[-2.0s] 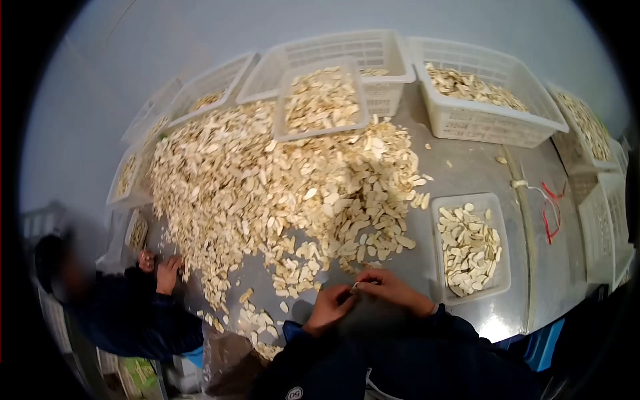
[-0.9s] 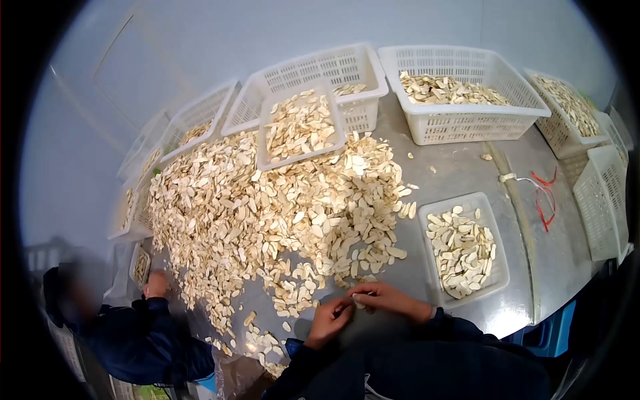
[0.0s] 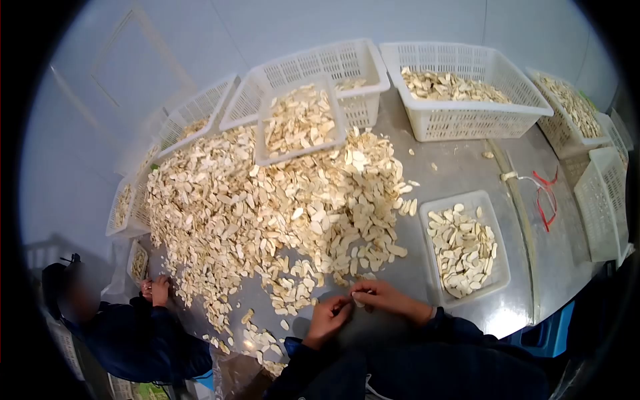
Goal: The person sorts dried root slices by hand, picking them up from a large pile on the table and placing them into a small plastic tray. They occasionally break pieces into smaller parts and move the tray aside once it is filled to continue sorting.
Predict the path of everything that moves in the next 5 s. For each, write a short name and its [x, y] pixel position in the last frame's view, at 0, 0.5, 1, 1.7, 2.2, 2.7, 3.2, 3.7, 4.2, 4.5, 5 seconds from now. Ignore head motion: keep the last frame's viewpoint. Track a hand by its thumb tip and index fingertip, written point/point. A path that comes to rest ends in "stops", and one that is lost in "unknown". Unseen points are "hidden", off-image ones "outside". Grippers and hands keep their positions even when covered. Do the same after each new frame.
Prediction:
left hand: [349, 306]/[352, 303] [346, 310]/[348, 305] [268, 312]/[264, 308] [269, 312]/[274, 306] [269, 310]/[283, 300] [275, 309]/[271, 301] [281, 307]/[278, 305] [291, 294]/[285, 291] [258, 264]/[259, 256] [262, 312]/[260, 308] [269, 313]/[270, 306]

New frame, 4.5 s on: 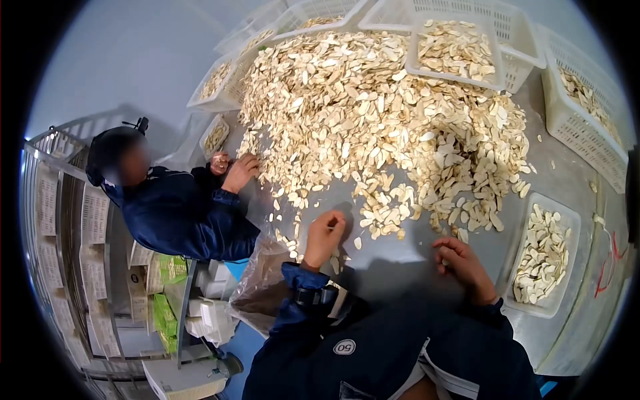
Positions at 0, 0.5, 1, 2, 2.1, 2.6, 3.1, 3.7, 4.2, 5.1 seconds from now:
left hand: [343, 222]/[342, 217] [351, 226]/[356, 219] [366, 222]/[367, 214] [356, 228]/[355, 221] [360, 227]/[359, 220] [348, 226]/[344, 224] [352, 229]/[350, 216] [342, 221]/[344, 214] [373, 223]/[372, 213] [381, 233]/[391, 232]

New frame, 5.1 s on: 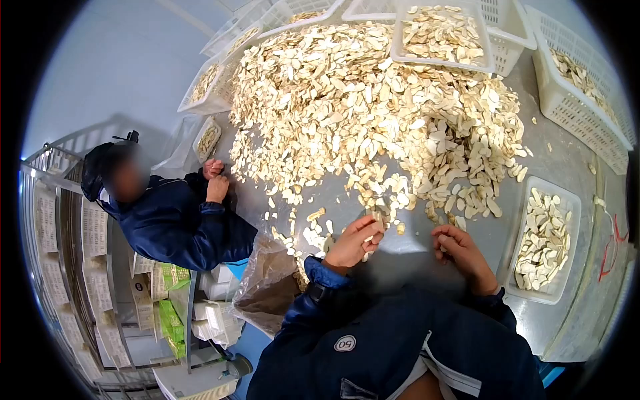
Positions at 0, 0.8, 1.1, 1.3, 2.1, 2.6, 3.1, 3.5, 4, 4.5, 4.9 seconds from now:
oval pale dried root slice: [377, 218] [440, 228] [440, 234] [440, 236] [457, 256] hidden hidden hidden hidden hidden hidden
oblong pale dried root slice: hidden [431, 234] [424, 245] [417, 236] [445, 250] hidden hidden hidden hidden hidden hidden
left hand: [376, 226]/[386, 223] [432, 239]/[437, 243] [422, 251]/[427, 258] [412, 240]/[419, 248] [444, 262]/[455, 243] [383, 213]/[384, 210] [427, 236]/[434, 229] [401, 244]/[407, 237] [337, 252]/[333, 252] [332, 244]/[329, 247] [360, 266]/[369, 256]

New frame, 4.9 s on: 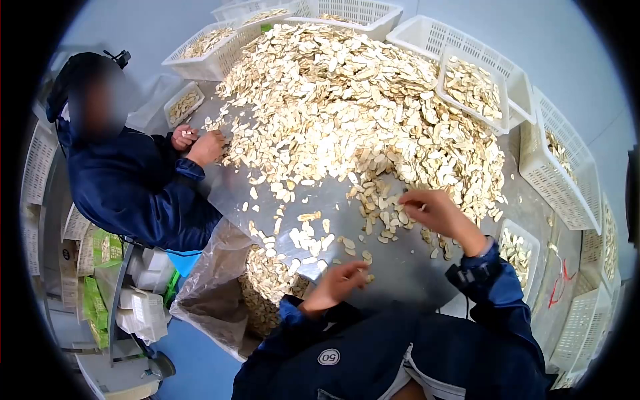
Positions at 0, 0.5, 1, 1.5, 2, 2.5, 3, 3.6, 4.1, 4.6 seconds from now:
flat cream dried root slice: hidden hidden hidden hidden hidden hidden hidden [380, 245] [387, 262] [391, 262]
left hand: [366, 277]/[369, 268] [346, 248]/[338, 225] [370, 256]/[380, 251] [371, 244]/[383, 239] [374, 252]/[386, 245] [375, 250]/[386, 242] [375, 248]/[386, 242] [374, 244]/[385, 239] [383, 257]/[393, 258] [386, 259]/[394, 262]
right hand: [407, 207]/[404, 203] [361, 217]/[357, 211] [371, 188]/[369, 185] [373, 191]/[372, 187] [386, 199]/[384, 194] [386, 198]/[384, 198] [383, 205]/[384, 200] [378, 218]/[379, 212] [408, 207]/[404, 197] [395, 234]/[390, 229]

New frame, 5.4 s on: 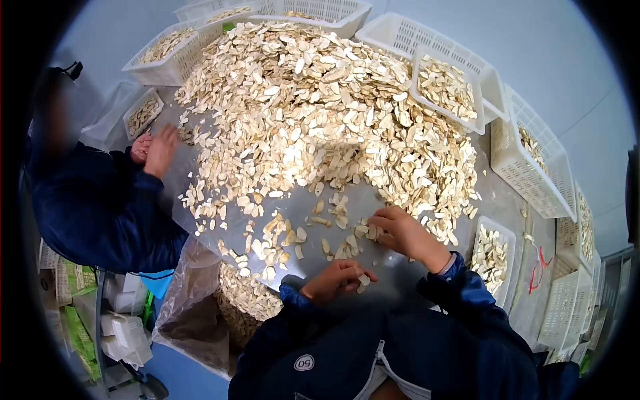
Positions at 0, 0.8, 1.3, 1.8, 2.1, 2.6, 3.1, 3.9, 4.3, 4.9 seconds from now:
small bunch of dried root slices: [346, 238] [346, 238] [346, 238] [346, 238] [346, 238] [346, 238] [346, 238] [346, 238] [279, 254] [258, 277]
left hand: [362, 266]/[364, 278] [355, 260]/[358, 259] [369, 284]/[370, 295] [373, 295]/[381, 291] [373, 282]/[380, 262] [359, 266]/[368, 267] [356, 261]/[367, 256] [382, 287]/[392, 278] [326, 279]/[330, 271] [355, 267]/[367, 258]
right hand: [383, 238]/[373, 222] [382, 233]/[378, 225] [369, 261]/[377, 254] [353, 256]/[346, 242] [366, 237]/[359, 222] [336, 216]/[335, 211] [346, 222]/[349, 215] [367, 221]/[353, 195] [297, 247]/[281, 235] [414, 203]/[420, 181]

